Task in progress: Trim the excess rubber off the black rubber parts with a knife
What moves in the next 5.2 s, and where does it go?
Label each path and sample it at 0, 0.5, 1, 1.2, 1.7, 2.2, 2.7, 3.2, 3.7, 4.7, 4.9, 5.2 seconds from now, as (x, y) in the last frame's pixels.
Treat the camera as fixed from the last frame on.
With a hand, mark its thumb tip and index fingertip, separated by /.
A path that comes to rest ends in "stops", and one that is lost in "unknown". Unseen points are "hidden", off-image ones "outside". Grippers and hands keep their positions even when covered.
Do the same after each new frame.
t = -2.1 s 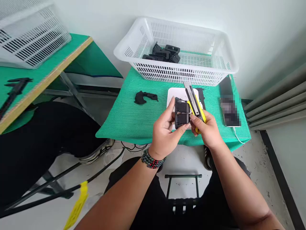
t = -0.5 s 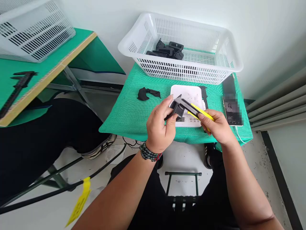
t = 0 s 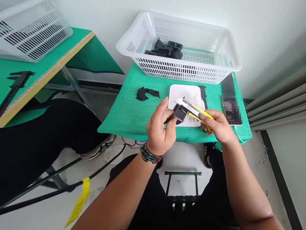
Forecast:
black rubber part: (178, 113) (179, 112) (185, 113) (183, 113) (179, 109) (183, 92) (179, 89) (176, 88) (174, 92) (178, 90) (176, 92) (176, 95)
yellow utility knife: (197, 112) (200, 107) (202, 107) (200, 107) (193, 106) (190, 96) (193, 86) (188, 88) (185, 93) (192, 87) (190, 89) (193, 86)
left hand: (176, 119)/(166, 99) (172, 117)/(161, 96) (178, 122)/(174, 104) (175, 118)/(169, 101) (174, 108)/(169, 94) (179, 96)/(172, 82) (177, 93)/(172, 82) (172, 96)/(176, 80) (169, 86)/(161, 76) (180, 98)/(166, 80) (177, 96)/(167, 81) (178, 102)/(167, 89)
right hand: (199, 114)/(206, 126) (200, 109)/(208, 121) (200, 109)/(212, 121) (199, 109)/(210, 121) (196, 108)/(202, 121) (194, 100)/(203, 110) (196, 87)/(203, 103) (192, 90)/(200, 102) (190, 94)/(198, 106) (195, 88)/(200, 100) stops

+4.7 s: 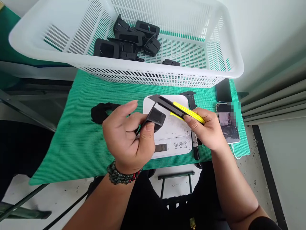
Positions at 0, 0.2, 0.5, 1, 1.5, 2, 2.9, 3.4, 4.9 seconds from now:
black rubber part: (154, 119) (152, 120) (154, 120) (153, 120) (153, 120) (152, 121) (153, 121) (153, 125) (154, 123)
yellow utility knife: (178, 110) (174, 116) (180, 108) (178, 110) (175, 115) (174, 115) (174, 115) (178, 111) (180, 109)
left hand: (160, 129)/(130, 107) (155, 126)/(133, 106) (158, 132)/(138, 113) (157, 129)/(142, 114) (153, 127)/(148, 114) (153, 126)/(149, 118) (153, 127)/(135, 105) (155, 135)/(142, 115) (154, 130)/(147, 118)
right hand: (181, 116)/(190, 126) (179, 123)/(191, 131) (182, 115)/(192, 125) (181, 119)/(193, 128) (179, 123)/(193, 130) (179, 124)/(194, 132) (178, 122)/(194, 130) (179, 118)/(194, 126) (182, 115)/(196, 125)

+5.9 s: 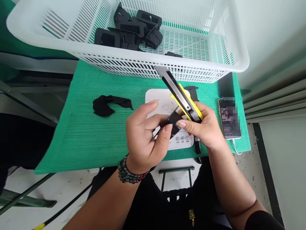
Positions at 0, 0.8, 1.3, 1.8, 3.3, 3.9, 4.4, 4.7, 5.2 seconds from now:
black rubber part: (172, 124) (180, 130) (167, 145) (172, 167) (171, 181) (155, 169) (159, 172) (158, 166) (158, 173)
yellow utility knife: (182, 97) (198, 106) (183, 155) (201, 135) (200, 129) (179, 155) (188, 142) (184, 156) (189, 144)
left hand: (175, 128)/(158, 101) (189, 147)/(163, 117) (175, 159)/(138, 137) (170, 173)/(144, 169) (172, 192)/(132, 200) (150, 165)/(125, 152) (158, 170)/(128, 171) (154, 159)/(120, 161) (162, 173)/(116, 185)
right hand: (171, 127)/(182, 116) (198, 122)/(196, 125) (194, 170)/(202, 168) (205, 145)/(214, 153) (200, 135)/(211, 145) (183, 169)/(199, 168) (191, 153)/(204, 157) (189, 172)/(203, 166) (193, 155)/(205, 157)

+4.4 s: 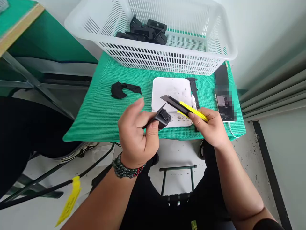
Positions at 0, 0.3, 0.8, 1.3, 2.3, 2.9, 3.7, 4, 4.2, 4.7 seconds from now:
black rubber part: (161, 118) (161, 119) (161, 121) (155, 120) (155, 120) (167, 115) (167, 90) (164, 83) (159, 89) (156, 88)
yellow utility knife: (185, 109) (181, 117) (185, 110) (184, 109) (184, 109) (188, 106) (174, 97) (171, 89) (184, 80) (171, 84)
left hand: (160, 125)/(142, 101) (158, 120)/(136, 97) (164, 130)/(134, 108) (146, 126)/(142, 111) (152, 119)/(139, 90) (161, 128)/(146, 97) (156, 92)/(145, 73) (155, 90)/(142, 69) (151, 95)/(139, 76) (144, 90)/(139, 79)
right hand: (186, 114)/(199, 126) (184, 123)/(197, 131) (188, 115)/(200, 126) (186, 113)/(200, 126) (189, 114)/(198, 128) (194, 112)/(202, 125) (179, 100)/(188, 112) (175, 93)/(186, 104) (184, 85)/(194, 98) (176, 87)/(186, 102)

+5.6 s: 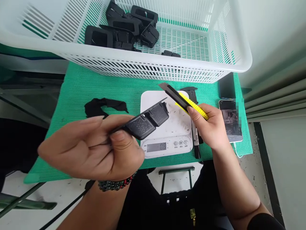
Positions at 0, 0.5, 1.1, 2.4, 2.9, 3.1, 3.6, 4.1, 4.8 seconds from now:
black rubber part: (146, 121) (145, 118) (148, 121) (149, 123) (149, 123) (148, 123) (148, 123) (143, 110) (149, 127)
yellow utility knife: (185, 102) (180, 103) (179, 103) (177, 104) (177, 104) (177, 104) (176, 105) (174, 108) (187, 113)
left hand: (124, 134)/(124, 117) (116, 136)/(110, 113) (134, 132)/(126, 113) (129, 126)/(136, 114) (132, 127)/(136, 117) (132, 128)/(134, 120) (130, 127)/(137, 119) (136, 120)/(117, 102) (134, 147)/(96, 133)
right hand: (183, 108)/(198, 123) (182, 111)/(193, 125) (183, 110)/(193, 126) (182, 111)/(193, 127) (180, 113)/(192, 127) (180, 113)/(193, 127) (182, 111)/(193, 128) (180, 116)/(192, 131) (185, 119)/(203, 134)

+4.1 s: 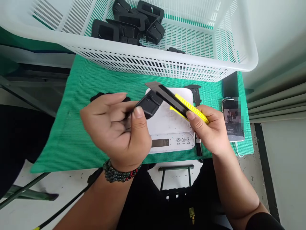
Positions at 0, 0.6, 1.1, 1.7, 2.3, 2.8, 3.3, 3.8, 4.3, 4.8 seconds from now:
black rubber part: (148, 105) (153, 122) (140, 140) (160, 138) (166, 147) (166, 151) (169, 160) (168, 163) (166, 158) (152, 135)
yellow utility knife: (178, 104) (191, 110) (177, 141) (181, 146) (193, 128) (196, 128) (197, 130) (195, 132) (194, 132) (188, 143)
left hand: (141, 114)/(123, 95) (139, 140)/(102, 125) (130, 145)/(115, 119) (160, 141)/(146, 110) (160, 151)/(150, 125) (160, 155)/(149, 134) (160, 163)/(153, 154) (157, 162)/(170, 157) (153, 166)/(163, 147) (145, 137)/(136, 110)
right hand: (185, 112)/(195, 127) (189, 115)/(206, 132) (181, 156)/(195, 157) (187, 168)/(199, 159) (194, 134)/(204, 145) (197, 136)/(210, 148) (195, 135)/(211, 146) (194, 137)/(210, 147) (193, 140)/(207, 147) (192, 159)/(200, 154)

